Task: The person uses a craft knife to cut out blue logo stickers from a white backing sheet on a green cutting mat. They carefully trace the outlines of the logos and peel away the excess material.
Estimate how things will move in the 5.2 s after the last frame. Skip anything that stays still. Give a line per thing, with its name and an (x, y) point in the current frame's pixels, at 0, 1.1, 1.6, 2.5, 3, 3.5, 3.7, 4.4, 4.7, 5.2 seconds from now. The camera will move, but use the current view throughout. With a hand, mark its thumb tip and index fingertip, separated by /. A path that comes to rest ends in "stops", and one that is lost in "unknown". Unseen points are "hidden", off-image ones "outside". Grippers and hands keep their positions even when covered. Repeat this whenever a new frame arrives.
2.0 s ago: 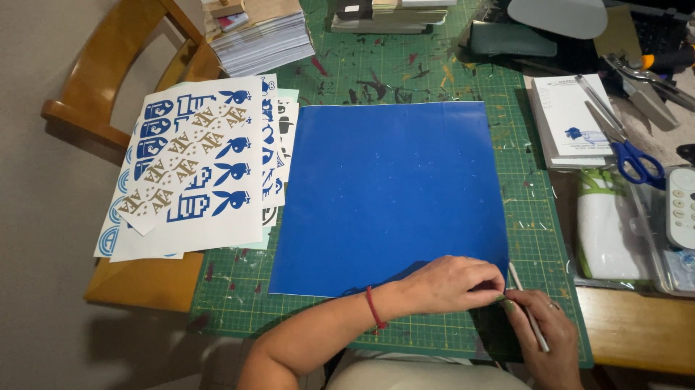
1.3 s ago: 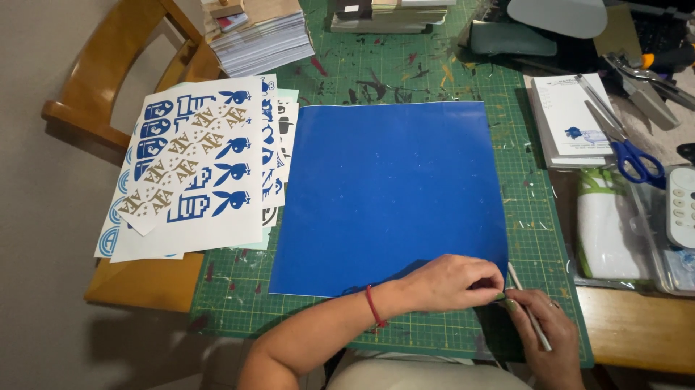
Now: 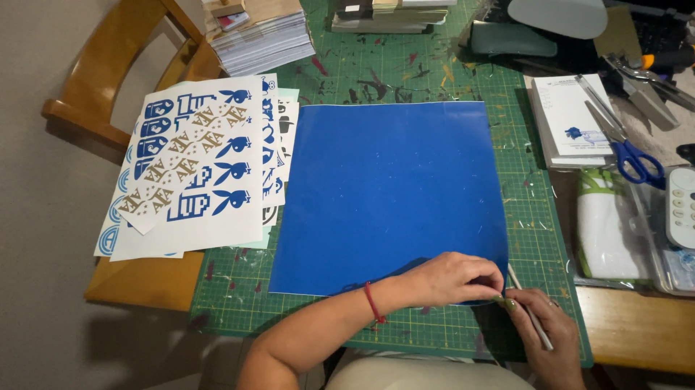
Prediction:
silver craft knife: (529, 308) (529, 307) (528, 303) (527, 302) (528, 302) (527, 300) (524, 299) (534, 312) (561, 324) (583, 367)
blue vinyl sheet with white backing: (391, 195) (391, 195) (391, 195) (390, 195) (390, 195) (391, 194) (390, 194) (403, 193) (403, 188) (415, 207)
left hand: (499, 294)/(498, 295) (500, 298)/(496, 296) (500, 297)/(496, 296) (490, 293)/(495, 296) (493, 300)/(482, 295) (494, 297)/(486, 286) (494, 295)/(485, 294) (506, 300)/(503, 296) (508, 307)/(502, 295) (496, 297)/(514, 299)
right hand: (512, 306)/(503, 295) (511, 307)/(504, 297) (508, 304)/(504, 296) (510, 306)/(503, 293) (510, 304)/(505, 294) (510, 305)/(509, 287) (509, 305)/(505, 290) (516, 314)/(514, 303) (539, 328)/(531, 310) (585, 362)/(565, 359)

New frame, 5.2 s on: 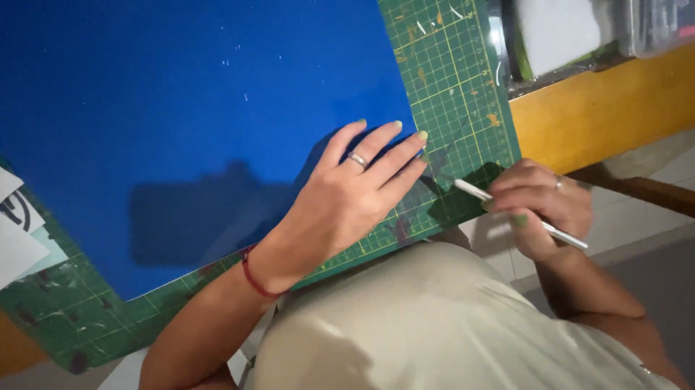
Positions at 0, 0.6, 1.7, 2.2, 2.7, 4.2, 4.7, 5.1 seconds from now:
silver craft knife: (513, 210) (492, 212) (483, 215) (480, 221) (480, 224) (359, 194) (408, 154) (406, 154)
blue vinyl sheet with white backing: (212, 81) (224, 91) (215, 87) (193, 89) (174, 95) (141, 114) (143, 112) (139, 108)
left hand: (396, 171)/(419, 162) (392, 180)/(415, 166) (409, 159)/(409, 162) (362, 155)/(366, 153) (301, 150)/(303, 149) (251, 176)/(250, 159) (293, 187)/(304, 145) (320, 194)/(324, 148)
right hand: (515, 209)/(491, 202) (486, 203)/(471, 203) (473, 216)/(464, 209) (470, 210)/(460, 208) (460, 205)/(460, 211) (346, 203)/(337, 182) (393, 161)/(387, 131) (391, 163)/(382, 137)

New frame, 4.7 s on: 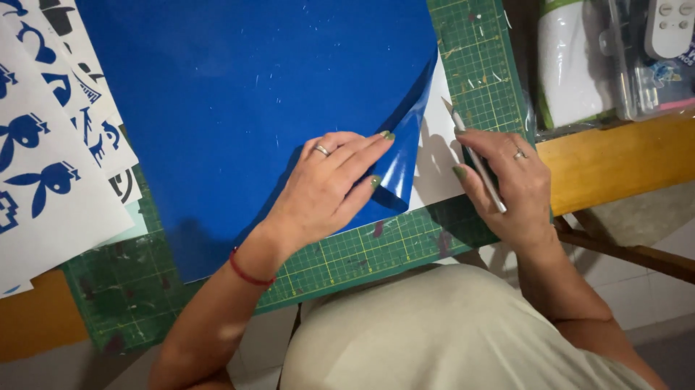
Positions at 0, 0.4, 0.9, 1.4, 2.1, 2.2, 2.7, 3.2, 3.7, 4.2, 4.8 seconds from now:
silver craft knife: (475, 157) (474, 157) (480, 153) (471, 154) (474, 155) (480, 158) (474, 154) (472, 158) (476, 158) (469, 148) (458, 151)
left hand: (374, 176)/(392, 141) (399, 182)/(404, 147) (412, 154)/(433, 106) (409, 153)/(428, 117) (427, 167)/(438, 122) (426, 168)/(440, 122) (424, 164)/(434, 118) (411, 169)/(416, 116) (409, 136)/(415, 112) (401, 143)/(410, 97) (398, 122)/(405, 91)
right hand: (460, 163)/(459, 138) (460, 163)/(454, 142) (468, 157)/(463, 138) (460, 162)/(456, 141) (475, 156)/(459, 146) (481, 157)/(462, 146) (474, 157)/(460, 145) (468, 159)/(458, 147) (474, 157)/(458, 146) (443, 163)/(444, 144) (438, 167)/(444, 150)

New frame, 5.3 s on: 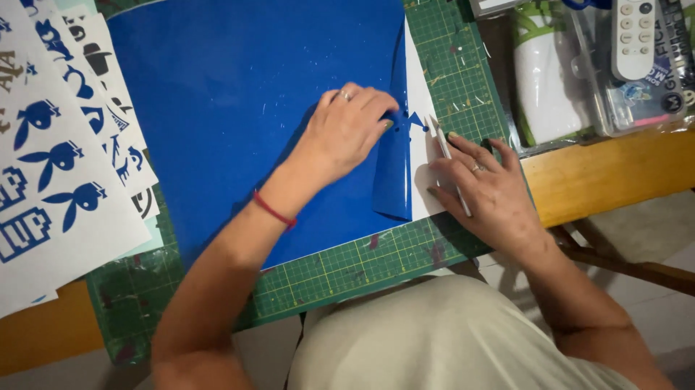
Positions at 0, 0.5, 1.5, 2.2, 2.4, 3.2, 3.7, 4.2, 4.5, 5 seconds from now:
silver craft knife: (450, 166) (464, 86) (455, 93) (455, 94) (456, 94) (448, 59) (414, 18) (406, 19) (415, 11) (413, 6)
blue vinyl sheet with white backing: (282, 114) (284, 117) (287, 116) (292, 117) (292, 116) (288, 121) (294, 129) (295, 131) stops
left hand: (388, 122)/(395, 105) (402, 115)/(406, 84) (406, 114)/(413, 78) (390, 110)/(394, 71) (391, 109)/(393, 71) (400, 118)/(398, 80) (408, 123)/(401, 86) (397, 102)/(393, 90) (393, 89)/(395, 65) (399, 71)/(395, 28)
right hand: (436, 186)/(436, 169) (454, 82)/(440, 71) (454, 95)/(446, 89) (451, 96)/(447, 91) (453, 96)/(447, 91) (441, 67)/(433, 48) (410, 28)/(401, 11) (401, 42)/(395, 16) (400, 43)/(402, 5) (400, 40)/(402, 7)

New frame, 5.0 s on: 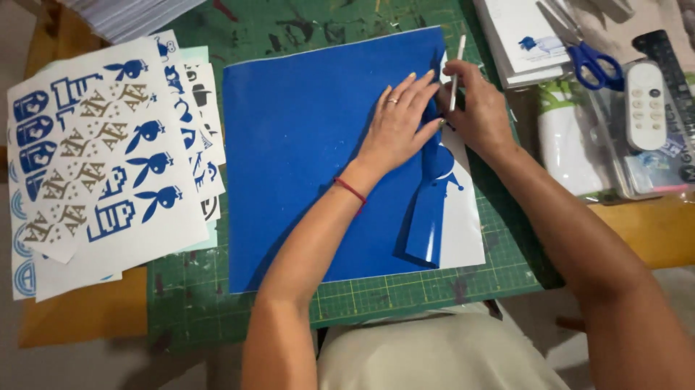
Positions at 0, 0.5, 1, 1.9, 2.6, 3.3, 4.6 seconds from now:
silver craft knife: (456, 70) (466, 68) (458, 70) (464, 91) (467, 89) (466, 72) (454, 48)
left hand: (439, 119)/(439, 85) (437, 122)/(440, 92) (436, 120)/(435, 92) (435, 123)/(436, 97) (430, 118)/(427, 90) (430, 123)/(426, 92) (426, 119)/(421, 87)
right hand: (442, 94)/(447, 70) (463, 93)/(458, 64) (453, 96)/(449, 69) (460, 87)/(454, 94) (466, 83)/(456, 92) (464, 73)/(455, 71) (437, 71)/(438, 53)

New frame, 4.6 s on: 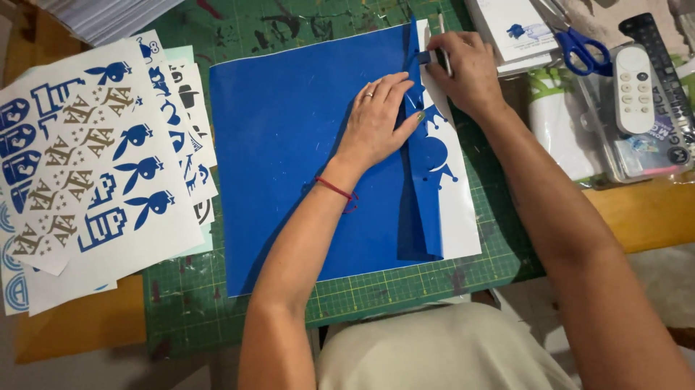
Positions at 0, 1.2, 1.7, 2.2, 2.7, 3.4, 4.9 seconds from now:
silver craft knife: (444, 41) (452, 50) (449, 51) (450, 53) (445, 58) (452, 40) (438, 49)
right hand: (428, 65)/(429, 47) (453, 39)/(435, 53) (449, 43)/(430, 55) (450, 42)/(432, 55) (442, 49)/(426, 60) (437, 47)/(435, 39) (430, 58)/(426, 42)

